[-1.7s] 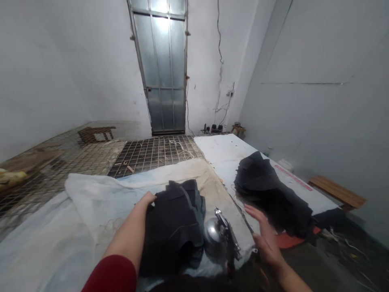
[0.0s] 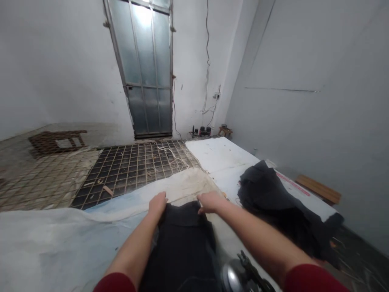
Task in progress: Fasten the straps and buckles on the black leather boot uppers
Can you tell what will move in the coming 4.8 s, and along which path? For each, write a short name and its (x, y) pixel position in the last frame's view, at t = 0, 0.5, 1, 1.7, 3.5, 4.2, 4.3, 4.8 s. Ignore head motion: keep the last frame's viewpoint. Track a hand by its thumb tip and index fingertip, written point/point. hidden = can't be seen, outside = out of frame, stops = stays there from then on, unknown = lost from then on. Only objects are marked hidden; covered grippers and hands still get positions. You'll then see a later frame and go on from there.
metal spray gun with cup: (239, 276) (239, 276) (257, 291) outside (229, 248) outside outside outside
black leather boot upper: (181, 247) (177, 261) (170, 274) stops
left hand: (170, 201)/(168, 199) (183, 219)/(177, 207) outside outside outside outside outside outside

